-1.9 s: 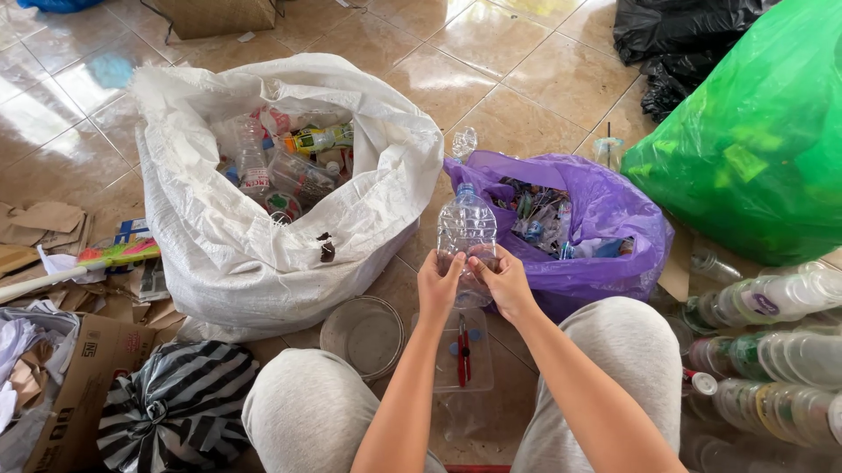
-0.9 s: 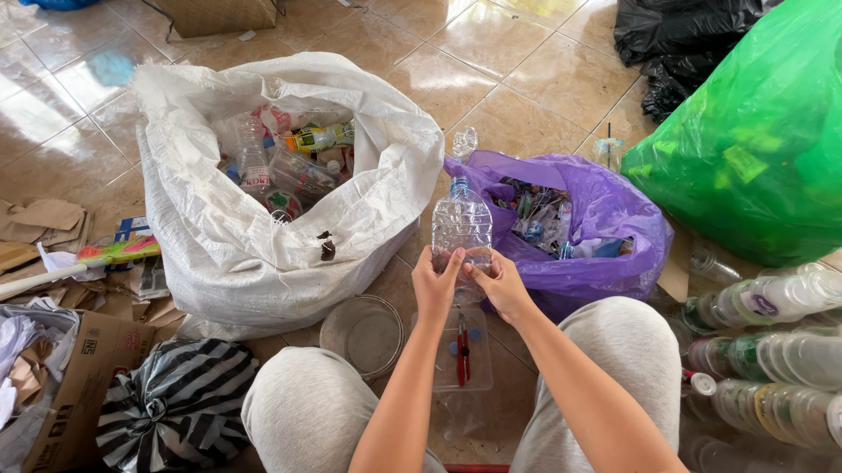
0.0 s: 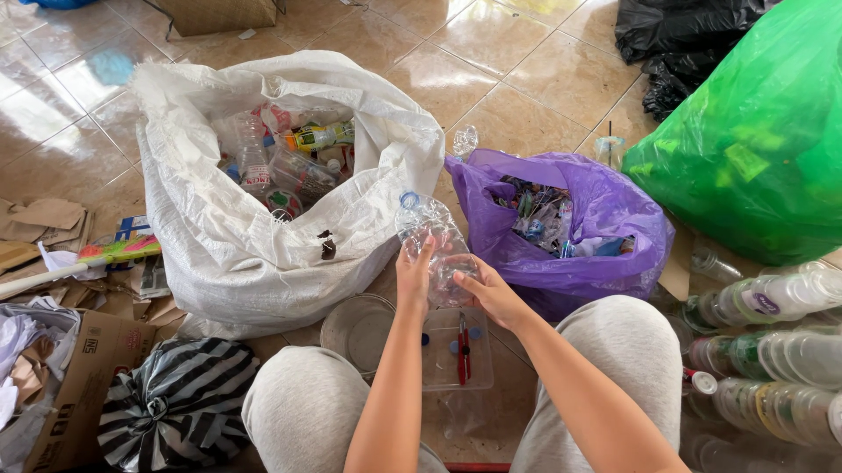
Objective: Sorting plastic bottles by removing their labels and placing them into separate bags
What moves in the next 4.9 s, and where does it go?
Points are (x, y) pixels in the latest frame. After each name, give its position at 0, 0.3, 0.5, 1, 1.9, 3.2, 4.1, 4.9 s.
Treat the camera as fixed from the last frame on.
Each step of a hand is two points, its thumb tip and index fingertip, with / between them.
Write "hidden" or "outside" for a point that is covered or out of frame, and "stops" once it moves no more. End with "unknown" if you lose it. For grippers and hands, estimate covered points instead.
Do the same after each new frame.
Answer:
clear plastic bottle with blue neck ring: (435, 247) (438, 241) (441, 242) (482, 225) (463, 235) (455, 157) stops
plastic cup with red and green printed lid: (283, 202) (283, 202) (283, 202) (283, 202) (283, 202) (283, 202) (283, 202) (287, 171)
left hand: (440, 232)/(431, 231) (432, 238)/(430, 225) (435, 241)/(434, 229) (488, 261)/(469, 253) (435, 254)/(438, 250) (448, 256)/(454, 252) (402, 264)/(407, 260) (369, 263)/(375, 255)
right hand: (455, 273)/(449, 259) (464, 266)/(458, 252) (465, 266)/(460, 254) (499, 252)/(495, 243) (475, 260)/(483, 247) (467, 149)/(466, 140) (314, 191)/(303, 191) (317, 189)/(303, 163)

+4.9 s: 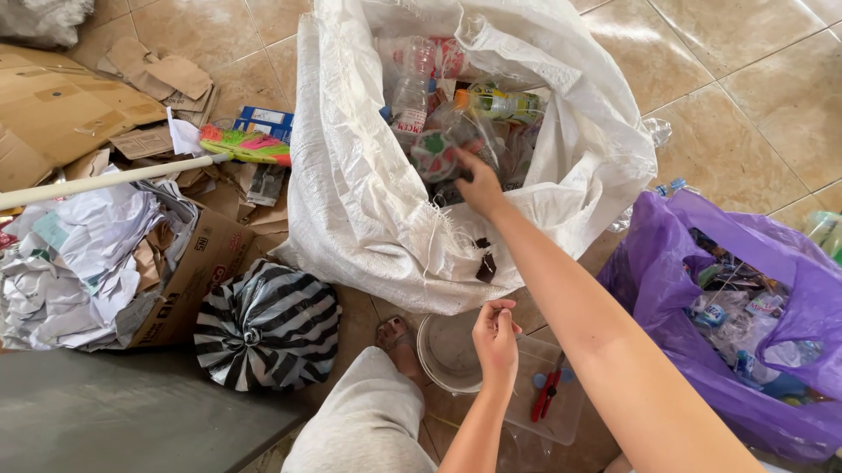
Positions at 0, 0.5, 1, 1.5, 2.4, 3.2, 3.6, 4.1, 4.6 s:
clear plastic container with yellow sticker: (470, 137) (490, 120) (465, 145) (468, 159) (580, 165) (609, 320) (633, 376) (606, 386) (623, 398)
plastic cup with red and green printed lid: (435, 155) (448, 135) (412, 169) stops
left hand: (507, 313)/(516, 306) (509, 311)/(518, 304) (509, 309)/(521, 303) (509, 307)/(520, 301) (516, 314)/(512, 300) (641, 366)/(573, 306) (658, 422)/(637, 343) (655, 395)/(628, 337) (682, 410)/(664, 373)
right hand: (461, 185)/(454, 146) (484, 155)/(477, 127) (513, 158)/(496, 137) (471, 170)/(491, 154) (642, 193)/(619, 196) (695, 381)/(688, 352) (726, 398)/(708, 347) (624, 399)/(648, 356) (641, 396)/(653, 373)

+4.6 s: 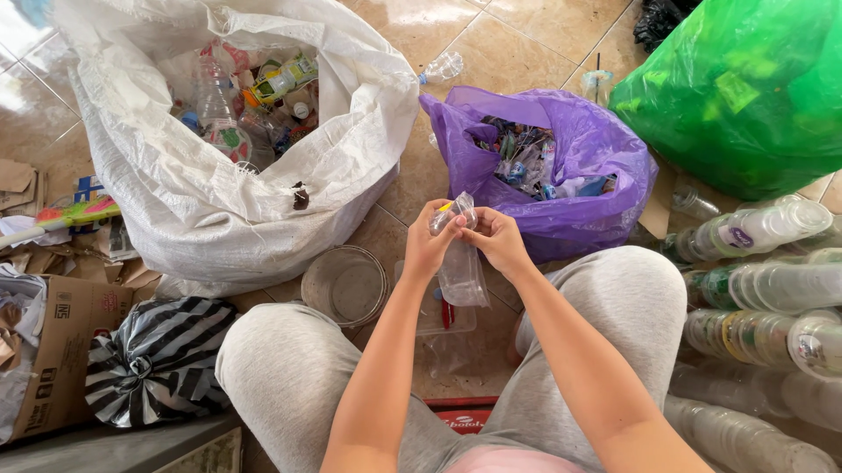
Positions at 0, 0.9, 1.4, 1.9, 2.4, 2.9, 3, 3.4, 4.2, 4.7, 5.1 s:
clear plastic container with yellow sticker: (459, 250) (450, 238) (447, 241) (446, 249) (457, 271) (459, 260) stops
left hand: (468, 220)/(458, 206) (440, 199)/(431, 193) (446, 203)/(438, 207) (451, 207)/(434, 229) (447, 206)/(451, 230) (464, 224)/(460, 218) (464, 224)/(460, 224) (467, 222)/(455, 228) stops
right hand: (454, 232)/(460, 215) (445, 238)/(450, 217) (447, 238)/(450, 228) (451, 234)/(452, 210) (462, 218)/(466, 203) (471, 209)/(475, 204) (473, 211)/(476, 212) (470, 207)/(472, 222) (477, 206)/(473, 206) (475, 204)/(473, 212) (478, 204)/(476, 214)

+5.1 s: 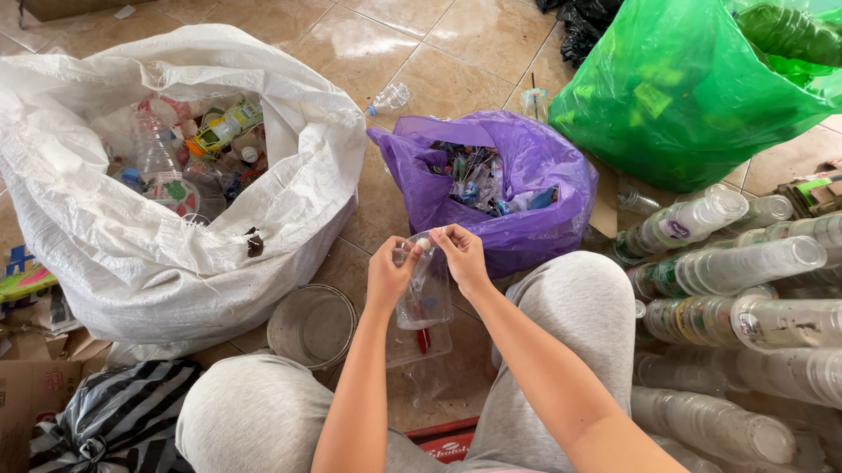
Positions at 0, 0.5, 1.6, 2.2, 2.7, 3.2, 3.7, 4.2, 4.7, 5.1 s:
clear plastic container with yellow sticker: (424, 280) (419, 285) (411, 278) (414, 258) (407, 279) (410, 277) (413, 277) stops
left hand: (422, 247)/(413, 254) (402, 241)/(415, 250) (411, 244)/(396, 232) (399, 235)/(388, 223) (415, 244)/(406, 243) (415, 247)/(398, 230) (420, 252)/(396, 228) (426, 251)/(405, 248) (428, 250)/(408, 243) (418, 239)/(409, 234)
right hand: (432, 229)/(432, 240) (438, 225)/(437, 237) (434, 233)/(426, 224) (406, 267)/(420, 229) (403, 254)/(408, 255) (408, 256)/(406, 247) (419, 247)/(413, 241) (419, 248)/(412, 247) (420, 241)/(415, 257) (430, 239)/(421, 225)

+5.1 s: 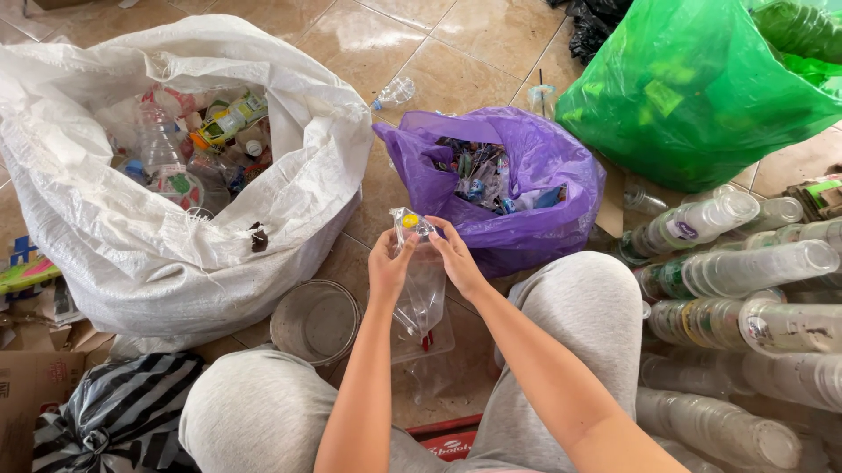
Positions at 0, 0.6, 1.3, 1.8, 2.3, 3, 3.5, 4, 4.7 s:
clear plastic container with yellow sticker: (418, 273) (411, 275) (397, 264) (399, 268) (406, 262) (397, 252) (401, 252) (405, 251) (405, 214)
left hand: (418, 236)/(409, 231) (417, 247)/(411, 241) (388, 231)/(388, 231) (387, 230)/(386, 230) (417, 246)/(402, 244) (391, 244)/(387, 233) (387, 242)/(386, 235) (391, 240)/(387, 236) (414, 244)/(397, 234)
right hand: (431, 235)/(421, 222) (419, 245)/(421, 228) (408, 265)/(406, 248) (404, 274)/(400, 265) (417, 253)/(407, 254) (414, 249)/(404, 245) (409, 252)/(405, 253) (414, 247)/(407, 246) (417, 250)/(416, 231)

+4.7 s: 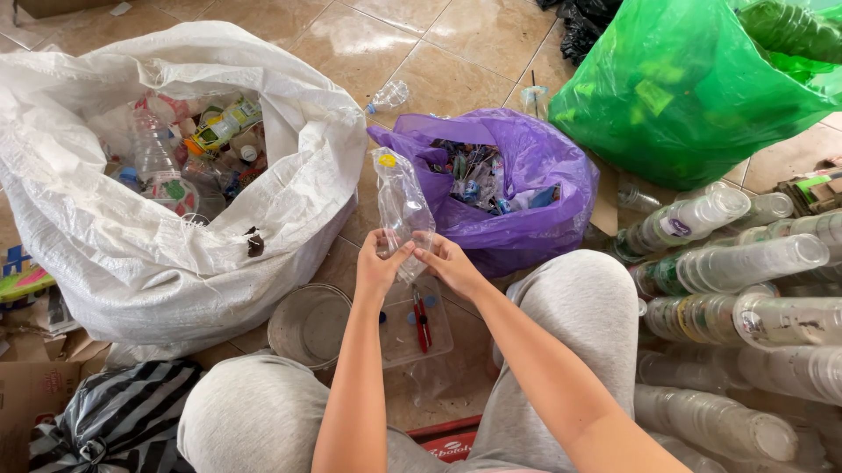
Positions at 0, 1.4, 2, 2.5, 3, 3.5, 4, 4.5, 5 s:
clear plastic container with yellow sticker: (404, 215) (386, 240) (380, 235) (384, 237) (385, 238) (388, 236) (392, 237) (387, 246) (391, 234)
left hand: (413, 245)/(396, 235) (414, 245)/(413, 248) (411, 241)/(405, 244) (413, 240)/(403, 251) (416, 248)/(409, 261) (431, 261)/(415, 252) (438, 253)/(403, 282) (432, 258)/(430, 257) (431, 253)/(422, 242)
right hand: (416, 251)/(415, 233) (430, 232)/(417, 235) (428, 244)/(408, 242) (426, 244)/(410, 244) (426, 241)/(416, 250) (426, 236)/(423, 251) (431, 234)/(431, 248) (426, 241)/(427, 255) (431, 242)/(428, 246)

